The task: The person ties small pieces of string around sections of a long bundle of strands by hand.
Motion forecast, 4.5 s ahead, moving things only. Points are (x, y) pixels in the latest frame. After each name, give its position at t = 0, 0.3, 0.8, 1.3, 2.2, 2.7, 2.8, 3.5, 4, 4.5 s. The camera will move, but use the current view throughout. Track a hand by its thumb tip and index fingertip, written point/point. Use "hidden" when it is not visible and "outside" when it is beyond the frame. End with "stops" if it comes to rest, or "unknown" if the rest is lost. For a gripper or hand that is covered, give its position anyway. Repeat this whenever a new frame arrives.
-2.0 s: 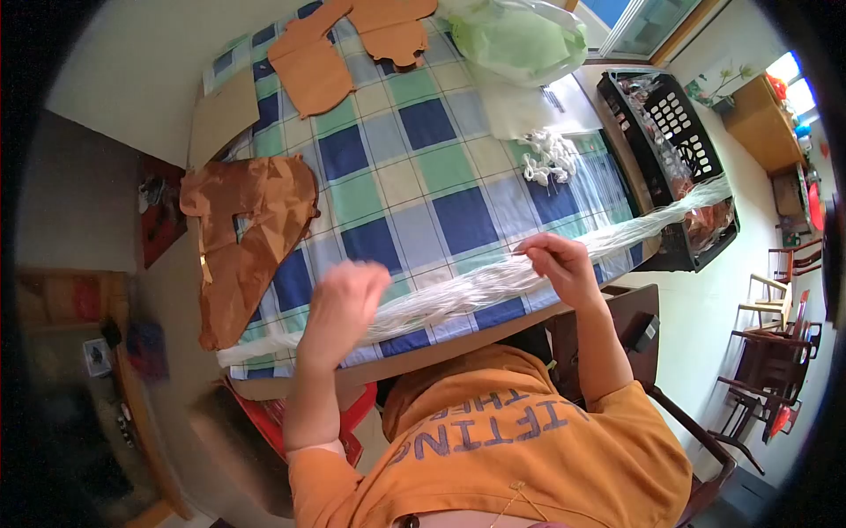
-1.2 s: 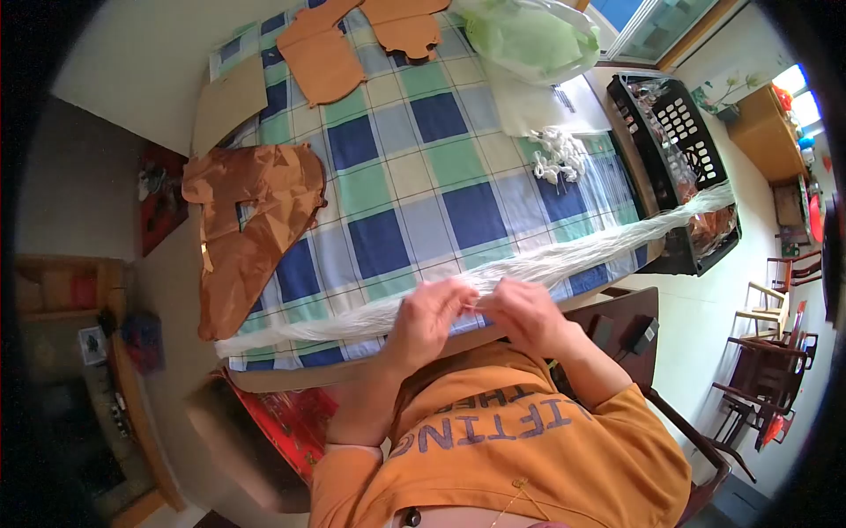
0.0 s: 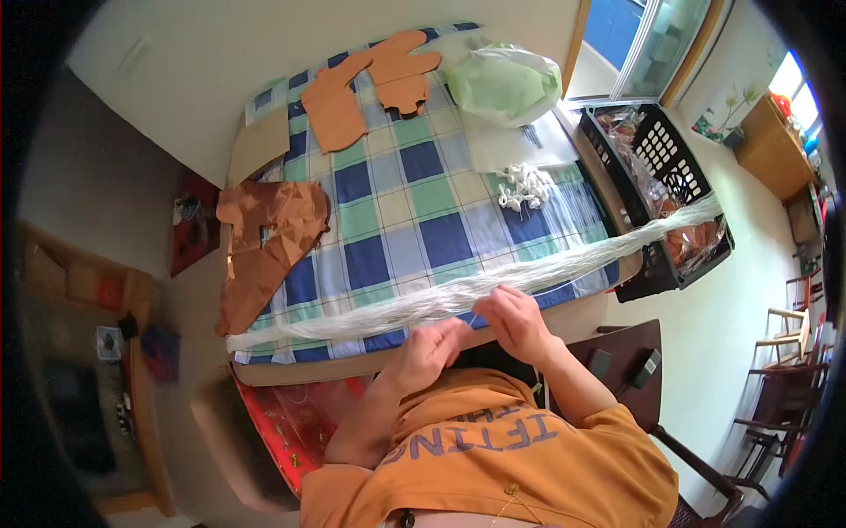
white string piece: (465, 321) (453, 321) (452, 329) (390, 326) (411, 310) (401, 310) (395, 308) (410, 327) (404, 321) (398, 321)
left hand: (461, 332)/(462, 346) (448, 320)/(452, 327) (454, 345)/(465, 336) (388, 332)/(397, 316) (412, 317)/(411, 310) (399, 312)/(405, 304) (379, 300)/(387, 289) (408, 332)/(412, 327) (412, 327)/(411, 319) (407, 326)/(407, 321)
right hand: (481, 317)/(479, 312) (470, 328)/(465, 325) (449, 323)/(449, 305) (412, 345)/(406, 336) (420, 308)/(418, 295) (419, 315)/(414, 310) (420, 315)/(417, 311) (408, 300)/(405, 296) (397, 293)/(392, 288) (398, 303)/(396, 299)

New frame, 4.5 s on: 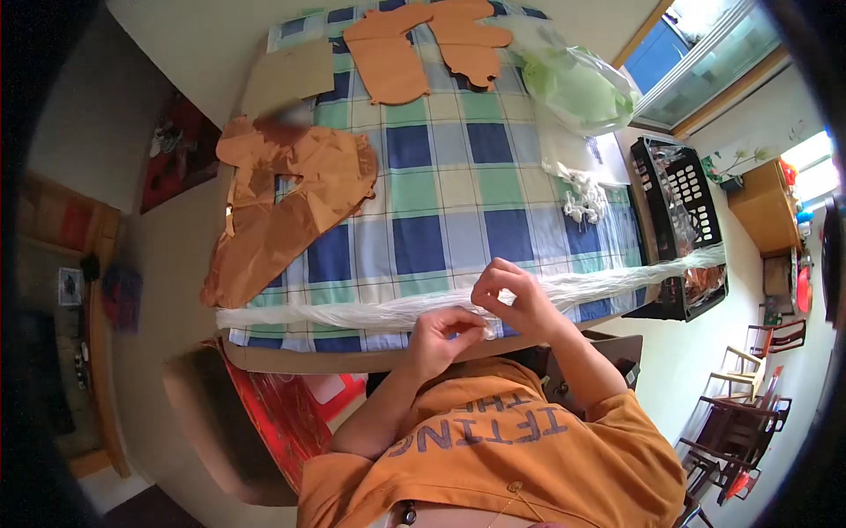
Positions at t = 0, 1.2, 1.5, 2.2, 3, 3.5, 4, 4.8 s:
white string piece: (488, 330) (548, 272) (594, 234) stops
white string piece: hidden hidden hidden hidden (526, 322) (477, 300) (484, 343) (471, 324)
left hand: (480, 331)/(481, 326) (498, 318)/(503, 307) (471, 303)/(473, 299) (546, 315)/(547, 312) (567, 325)/(575, 321) (396, 311)/(399, 297) (472, 370)/(474, 371) (472, 328)/(475, 336)
right hand: (481, 307)/(481, 303) (547, 268)/(547, 266) (594, 240)/(597, 230) (624, 261)/(626, 243) (473, 320)/(469, 310) (534, 292)/(527, 294) (520, 307)/(518, 300) (481, 367)/(483, 365)

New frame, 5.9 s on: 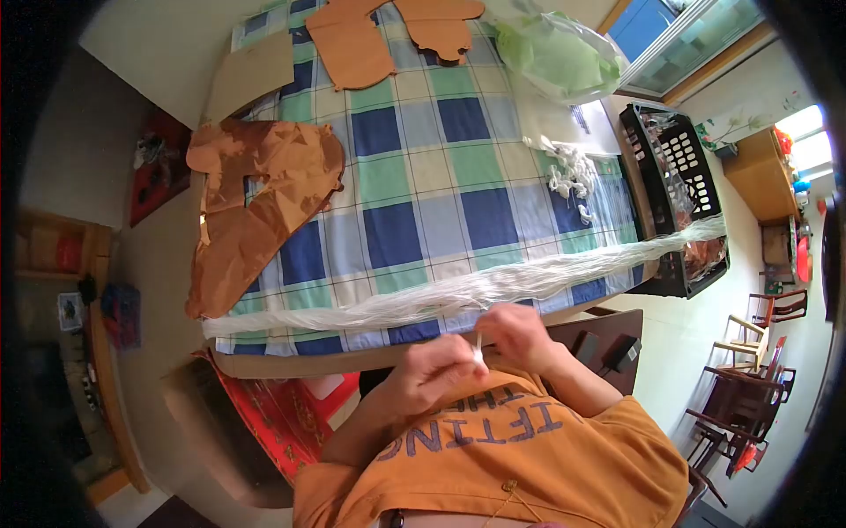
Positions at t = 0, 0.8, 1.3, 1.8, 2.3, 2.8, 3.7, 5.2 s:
white string piece: (477, 354) (473, 318) (473, 330) (473, 336) (473, 337) (478, 340) (477, 335) (601, 214)
left hand: (471, 371)/(479, 370) (463, 330)/(469, 322) (465, 339)/(469, 333) (466, 343)/(467, 335) (466, 348)/(466, 338) (466, 342)/(465, 335) (466, 341)/(464, 335) (493, 319)/(496, 315)
right hand: (480, 339)/(483, 333) (477, 344)/(474, 340) (478, 345)/(479, 335) (484, 337)/(486, 327) (464, 328)/(465, 320) (465, 339)/(467, 331) (468, 330)/(469, 321) (605, 218)/(611, 206)

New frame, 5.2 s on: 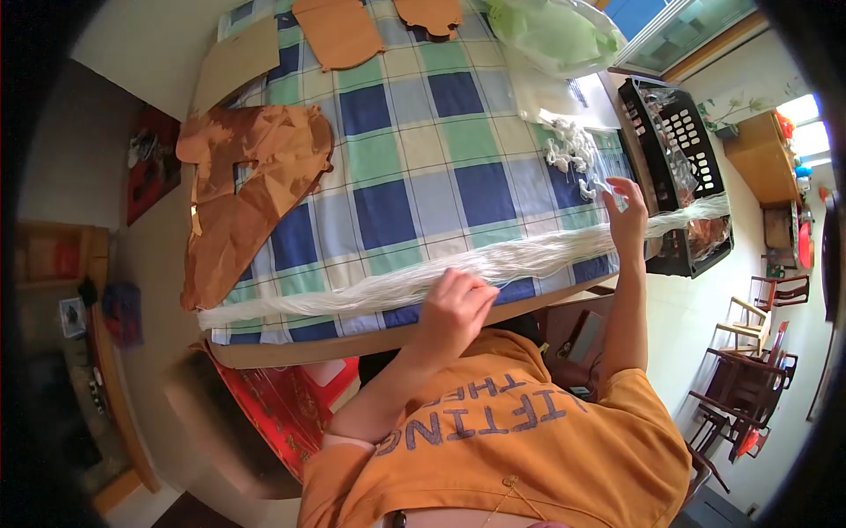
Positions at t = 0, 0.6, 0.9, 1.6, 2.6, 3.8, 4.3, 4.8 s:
white string piece: hidden hidden (522, 265) (506, 288) (449, 286) (451, 302) (445, 293) (443, 276)
left hand: (491, 298)/(494, 294) (507, 269)/(507, 262) (508, 272)/(507, 263) (535, 294)/(547, 272) (453, 308)/(460, 298) (457, 347)/(468, 311) (455, 341)/(463, 312) (457, 325)/(464, 304)
right hand: (606, 193)/(611, 180) (548, 258)/(551, 251) (534, 268)/(537, 259) (439, 310)/(423, 274) (470, 318)/(464, 309) (481, 317)/(476, 314) (477, 328)/(471, 326) (471, 331)/(466, 325)

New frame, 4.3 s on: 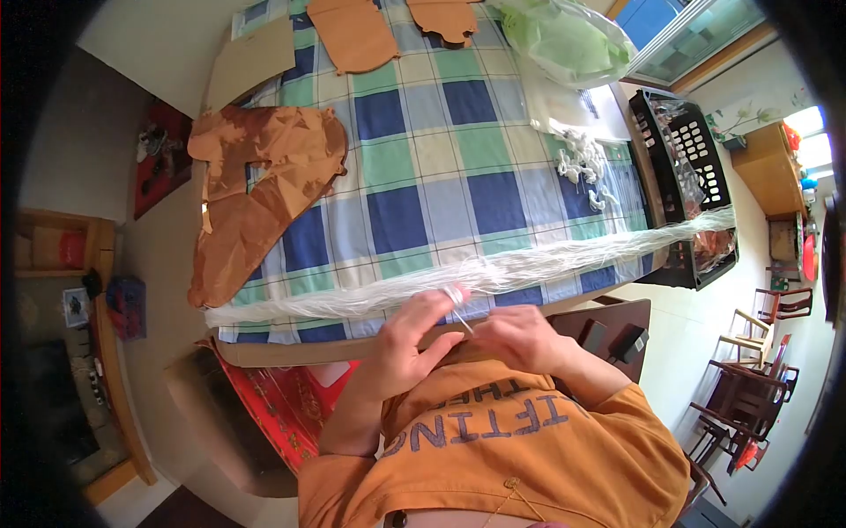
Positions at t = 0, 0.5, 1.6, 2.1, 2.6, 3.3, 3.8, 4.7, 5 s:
white string piece: (456, 300) (454, 283) (474, 321) (476, 331) (475, 317) (476, 301) (473, 306) (465, 291) (458, 290)
left hand: (464, 347)/(474, 319) (467, 332)/(474, 311) (447, 286)/(456, 279) (468, 314)/(489, 318) (462, 321)/(462, 314) (464, 313)/(460, 310) (475, 322)/(458, 289) (457, 296)/(452, 294) (454, 293)/(450, 293)
right hand: (486, 334)/(480, 332) (480, 338)/(475, 332) (496, 330)/(493, 326) (497, 332)/(496, 327) (499, 323)/(499, 318) (473, 321)/(476, 313) (472, 300)/(474, 295) (468, 314)/(475, 300) (467, 307)/(472, 298)

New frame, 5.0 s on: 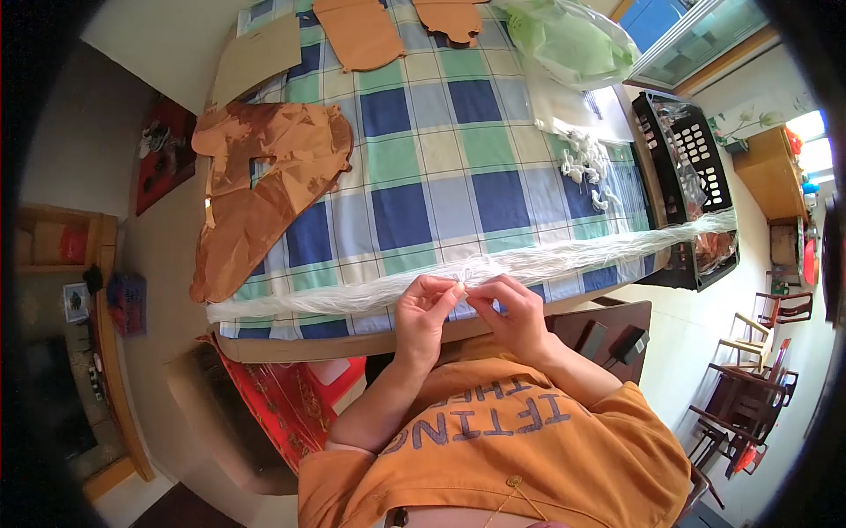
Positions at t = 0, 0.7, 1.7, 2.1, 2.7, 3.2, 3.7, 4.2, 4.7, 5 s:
white string piece: (463, 286) (473, 292) (615, 191) stops
white string piece: hidden hidden hidden hidden hidden (484, 253) (503, 263) (534, 283) (483, 265) (487, 287)
left hand: (458, 290)/(454, 289) (467, 296)/(466, 293) (472, 289)/(478, 282) (470, 286)/(475, 280) (466, 256)/(462, 256) (462, 250)/(454, 252) (492, 293)/(493, 283) (567, 301)/(584, 288) (417, 277)/(423, 257) (471, 288)/(474, 280)
right hand: (470, 304)/(475, 295) (480, 310)/(481, 304) (620, 188)/(620, 184) (621, 192)/(622, 173) (549, 250)/(543, 239) (508, 258)/(506, 252) (515, 261)/(508, 255) (477, 308)/(475, 252) (546, 256)/(534, 260) (515, 283)/(510, 280)

